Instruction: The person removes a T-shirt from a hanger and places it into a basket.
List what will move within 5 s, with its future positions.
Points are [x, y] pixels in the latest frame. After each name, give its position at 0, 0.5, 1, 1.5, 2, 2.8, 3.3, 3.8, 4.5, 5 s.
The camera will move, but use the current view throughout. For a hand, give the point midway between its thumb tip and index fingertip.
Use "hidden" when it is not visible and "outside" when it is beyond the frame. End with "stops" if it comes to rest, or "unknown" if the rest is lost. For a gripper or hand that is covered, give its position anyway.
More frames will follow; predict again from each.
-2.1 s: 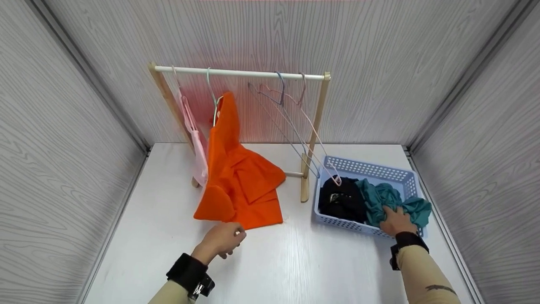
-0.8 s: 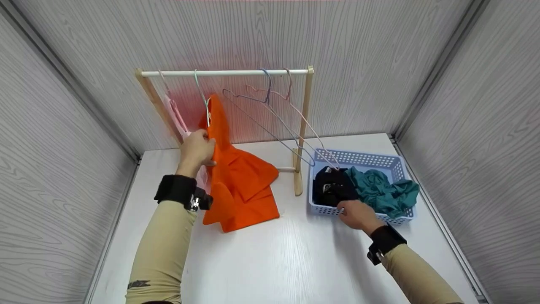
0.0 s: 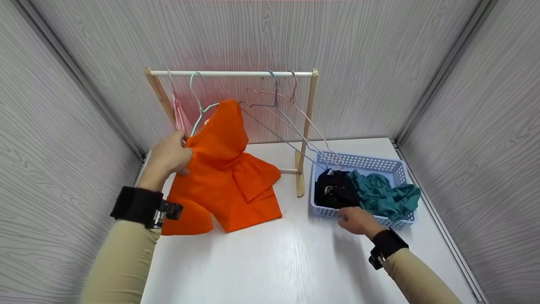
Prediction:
orange T-shirt: [221, 173] [219, 184] [232, 194] [273, 203] [282, 208] [283, 218] [280, 216] [282, 216] [268, 235] [260, 243]
mint green wire hanger: [202, 115] [208, 132] [243, 165] [283, 176] [284, 173] [280, 186] [270, 181] [273, 178] [285, 188] [275, 195]
left hand: [189, 143] [185, 155] [207, 171] [248, 174] [254, 178] [270, 182] [255, 183] [261, 181] [279, 183] [273, 185]
right hand: [334, 216] [332, 218] [327, 200] [329, 189] [329, 188] [319, 192] [341, 190] [334, 192] [271, 220] [267, 237]

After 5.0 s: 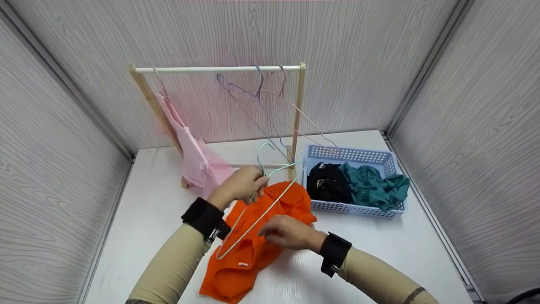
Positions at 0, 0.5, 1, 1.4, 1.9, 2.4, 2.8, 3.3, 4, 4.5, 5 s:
orange T-shirt: [253, 238] [264, 233] [264, 233] [264, 233] [264, 233] [264, 233] [260, 232] [266, 239] [279, 235] [286, 240] [312, 198]
mint green wire hanger: [267, 190] [239, 197] [231, 162] [236, 122] [245, 119] stops
left hand: [264, 180] [239, 186] [230, 137] [233, 99] [241, 101] [234, 132] [238, 181] [238, 203] [238, 210] stops
right hand: [260, 232] [288, 225] [297, 227] [301, 228] [300, 228] [291, 219] [261, 225] [273, 232] [272, 237] [285, 223] [319, 186]

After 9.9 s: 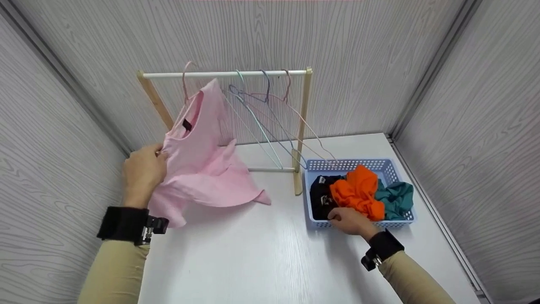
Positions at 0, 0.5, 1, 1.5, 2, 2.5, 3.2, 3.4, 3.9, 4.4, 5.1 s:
pink T-shirt: [202, 165] [198, 187] [228, 204] [268, 222] [270, 221] [269, 223] [271, 221] [272, 221] [274, 222] [271, 226] [268, 231]
pink wire hanger: [186, 108] [182, 141] [225, 172] [277, 185] [277, 180] [271, 186] [257, 186] [256, 187] [253, 184] [266, 187] [284, 180]
left hand: [164, 146] [144, 165] [182, 178] [228, 183] [230, 186] [243, 188] [248, 182] [243, 185] [239, 185] [257, 185] [281, 177]
right hand: [327, 216] [326, 218] [328, 212] [325, 202] [315, 197] [309, 200] [324, 196] [327, 195] [326, 194] [306, 197] [285, 219]

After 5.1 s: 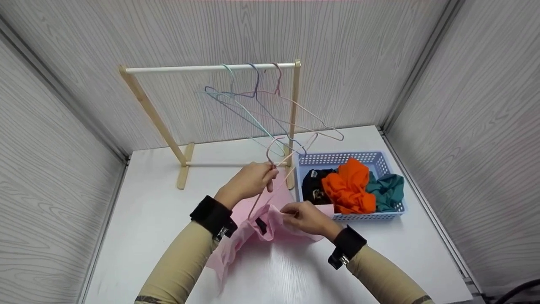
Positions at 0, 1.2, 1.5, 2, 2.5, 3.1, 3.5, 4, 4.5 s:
pink T-shirt: [260, 226] [258, 236] [255, 237] [255, 237] [255, 237] [255, 237] [255, 237] [255, 237] [251, 233]
pink wire hanger: [274, 176] [274, 173] [268, 185] [240, 200] [213, 185] [211, 133] [218, 128] [214, 128] [214, 128]
left hand: [272, 172] [274, 170] [269, 178] [236, 191] [210, 160] [207, 100] [213, 100] [203, 139] [201, 204]
right hand: [277, 214] [264, 255] [272, 241] [291, 232] [293, 230] [294, 230] [295, 233] [285, 226] [257, 244]

